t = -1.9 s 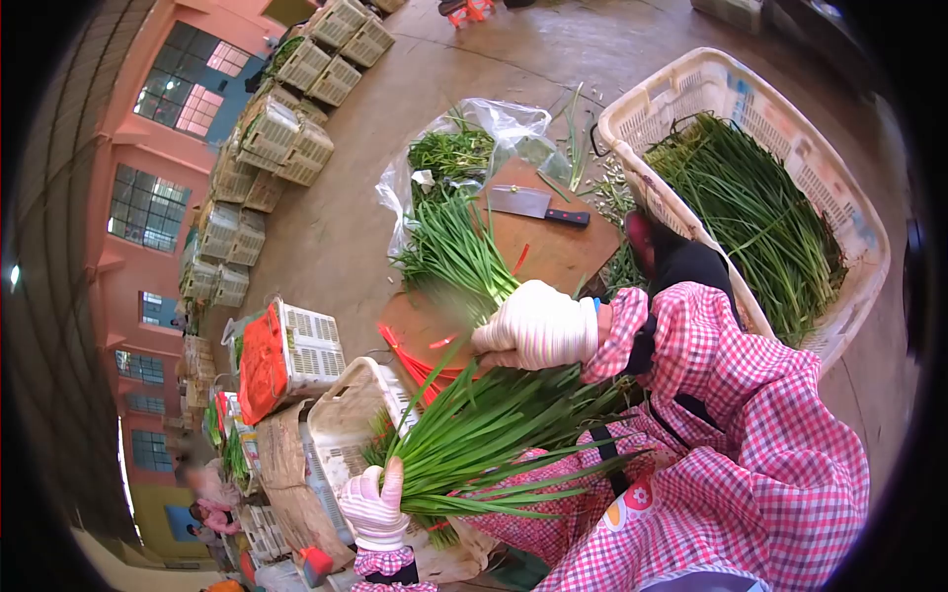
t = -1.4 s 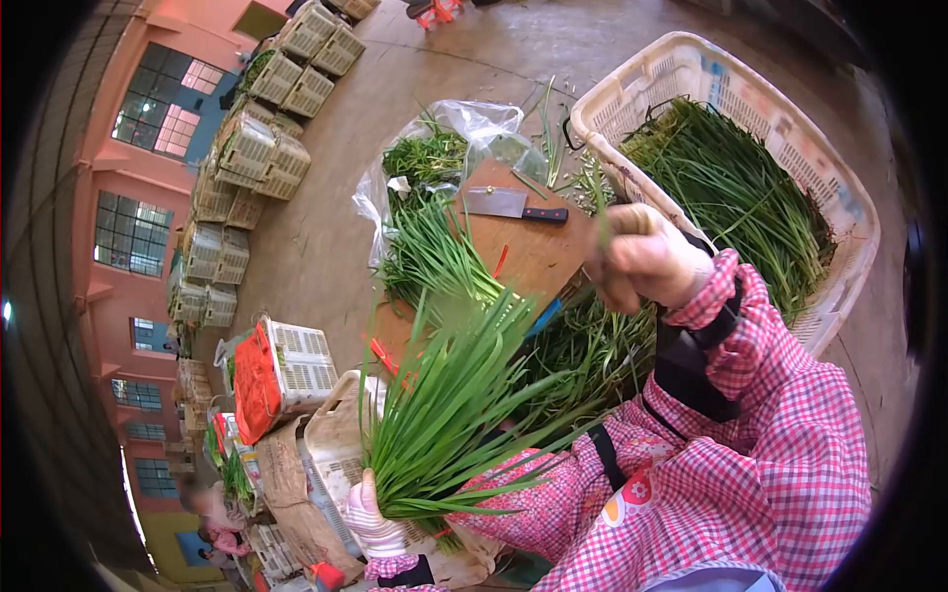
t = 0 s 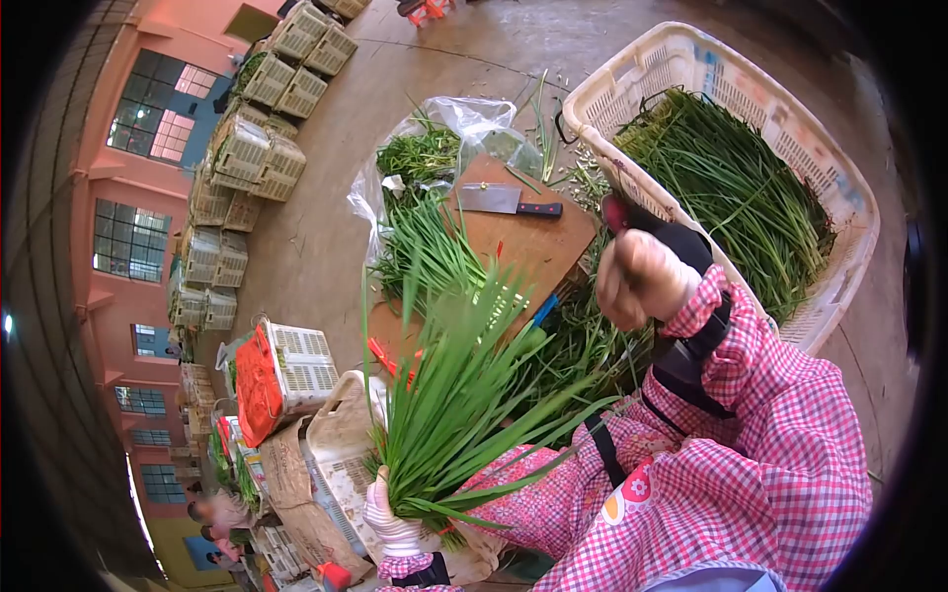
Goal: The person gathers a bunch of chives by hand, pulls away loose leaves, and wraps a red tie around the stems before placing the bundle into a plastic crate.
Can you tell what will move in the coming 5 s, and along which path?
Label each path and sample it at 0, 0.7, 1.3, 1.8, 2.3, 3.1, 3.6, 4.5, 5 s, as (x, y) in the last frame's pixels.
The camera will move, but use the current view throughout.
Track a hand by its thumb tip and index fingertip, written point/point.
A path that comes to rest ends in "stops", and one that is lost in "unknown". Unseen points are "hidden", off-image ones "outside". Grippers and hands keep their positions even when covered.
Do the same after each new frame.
bunch of green chives: (447, 414) (454, 406) (460, 462) (447, 463) (404, 454) (576, 281) (473, 192) (402, 212) (412, 271)
left hand: (424, 486)/(382, 469) (420, 486)/(388, 470) (447, 531)/(402, 506) (432, 527)/(399, 500) (386, 515)/(345, 490) (603, 401)/(597, 382) (537, 339)/(520, 307) (443, 274)/(413, 260) (440, 305)/(437, 300)
right hand: (632, 250)/(602, 295) (511, 357)/(497, 347) (502, 358)/(486, 352) (509, 336)/(489, 315) (538, 312)/(523, 298) (588, 320)/(552, 317) (455, 278)/(444, 250) (390, 258)/(394, 251) (405, 295)/(412, 269)

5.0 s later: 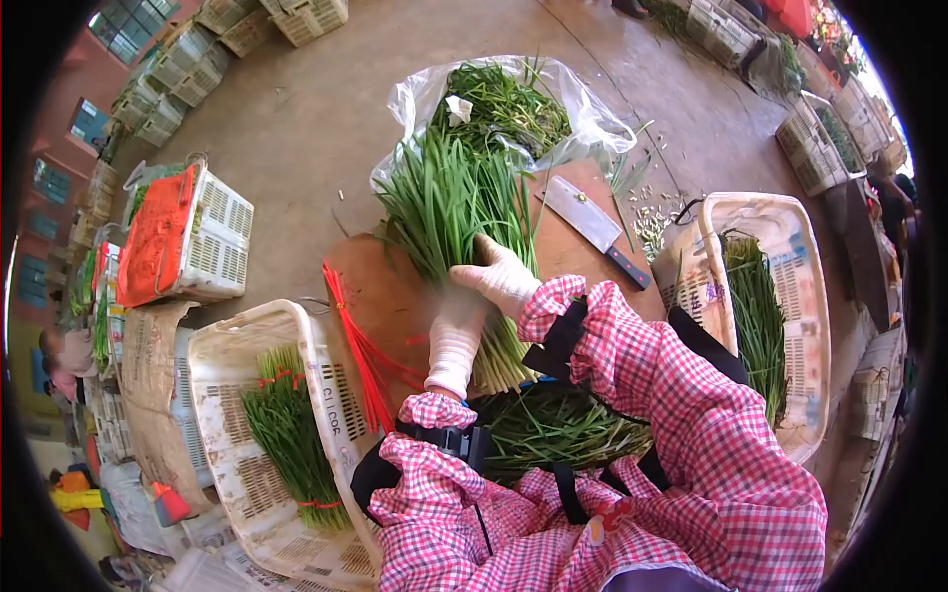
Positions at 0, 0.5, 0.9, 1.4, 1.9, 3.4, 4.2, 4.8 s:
bunch of green chives: (459, 237) (477, 250) (477, 250) hidden hidden hidden hidden hidden
bunch of green chives: hidden hidden hidden hidden hidden (754, 375) (803, 380) (756, 389)
left hand: (480, 303)/(472, 292) (479, 312)/(447, 306) (488, 330)/(452, 317) (492, 331)/(458, 315) (615, 346)/(605, 303) (760, 430)/(767, 419) unknown
right hand: (455, 272)/(468, 238) (570, 307)/(566, 275) (536, 432)/(531, 417) (534, 436)/(521, 419) (765, 432)/(759, 410) (740, 426)/(760, 405) (788, 426)/(788, 406) (731, 442)/(743, 442)

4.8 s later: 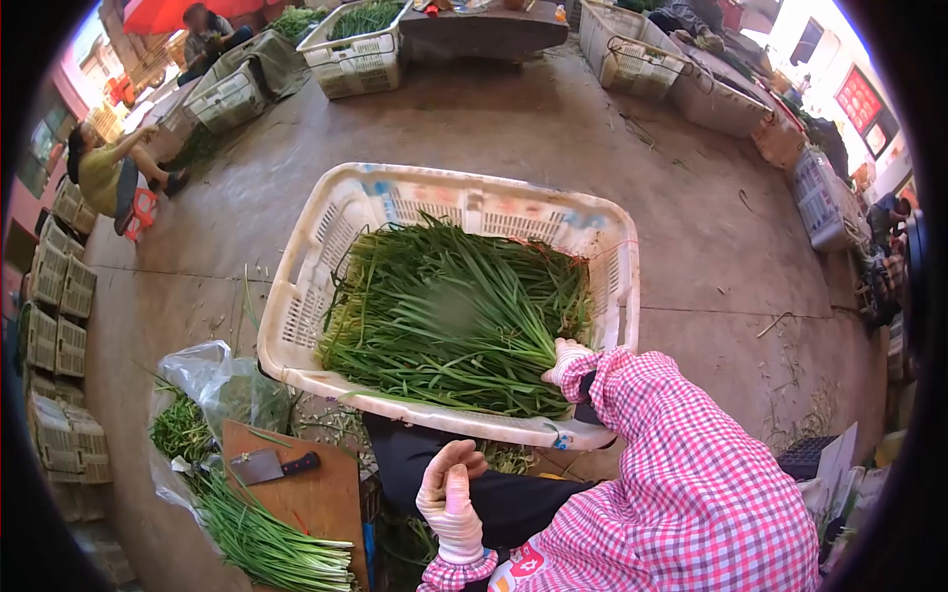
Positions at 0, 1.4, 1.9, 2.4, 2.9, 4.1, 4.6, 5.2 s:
bunch of green chives: (504, 318) (458, 351) (442, 384) (458, 375) (453, 362) (443, 398) (367, 396) (385, 484)
left hand: (459, 467)/(457, 446) (525, 383)/(535, 370) (499, 390)/(514, 375) (500, 403)/(514, 381) (517, 399)/(535, 387) (439, 445)/(480, 425) (388, 477)/(432, 449) (472, 584)/(467, 539)
right hand: (545, 380)/(563, 346) (557, 377)/(541, 348) (557, 422)/(536, 400) (525, 371)/(513, 361) (547, 418)/(524, 361) (569, 360)/(540, 341) (588, 366)/(554, 325) (481, 502)/(403, 486)

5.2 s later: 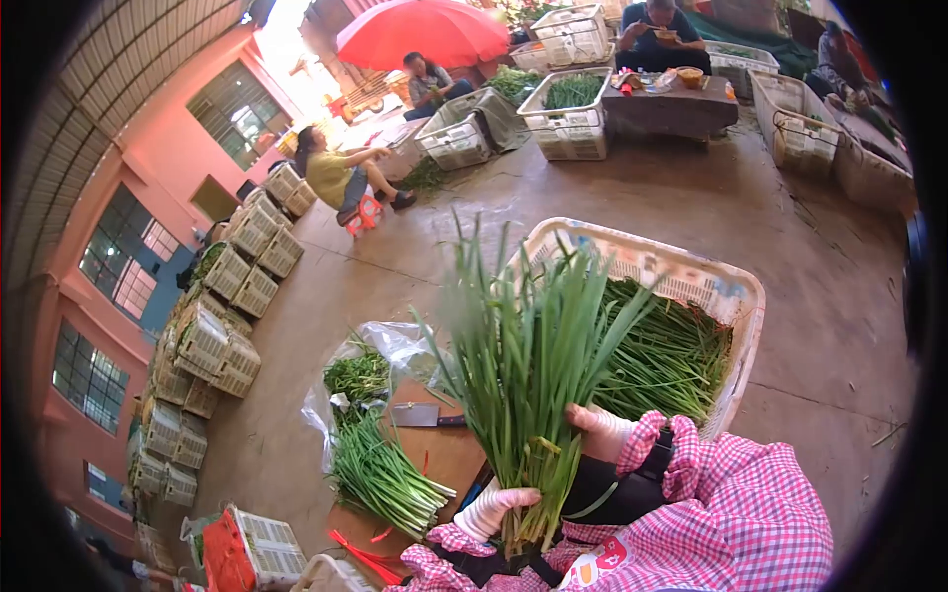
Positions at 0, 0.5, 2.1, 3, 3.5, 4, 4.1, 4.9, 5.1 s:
bunch of green chives: (526, 392) (454, 446) (319, 510) outside outside outside outside outside (395, 591)
single chive stalk: hidden hidden hidden hidden hidden hidden (432, 587) (453, 530) (393, 563)
left hand: (537, 495)/(553, 468) (457, 509)/(453, 480) (314, 500)/(313, 472) outside outside outside outside outside (388, 588)/(406, 565)
right hand: (576, 414)/(534, 408) (464, 461)/(454, 442) (343, 515)/(335, 509) outside/(403, 584) (516, 534)/(504, 527) (413, 591)/(404, 585) (467, 571)/(467, 570) (426, 514)/(440, 531) (368, 547)/(384, 564)

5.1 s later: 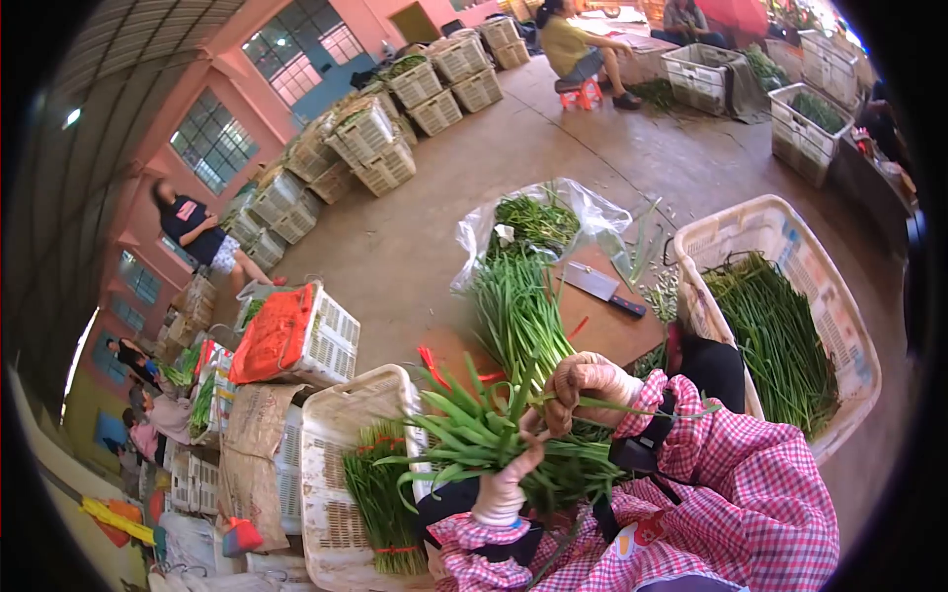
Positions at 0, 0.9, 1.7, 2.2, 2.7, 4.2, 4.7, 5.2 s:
bunch of green chives: (504, 444) (504, 445) (494, 466) (471, 474) (461, 482) hidden hidden hidden
single chive stalk: (592, 403) (625, 358) (506, 425) (460, 203) (528, 339) hidden hidden hidden
left hand: (501, 436)/(536, 419) (530, 443)/(536, 444) (497, 463)/(510, 453) (444, 458)/(460, 448) (375, 502)/(388, 499) unknown
right hand: (582, 370)/(573, 401) (644, 320)/(632, 350) (517, 424)/(503, 404) (503, 200)/(491, 191) (585, 392)/(572, 367) unknown

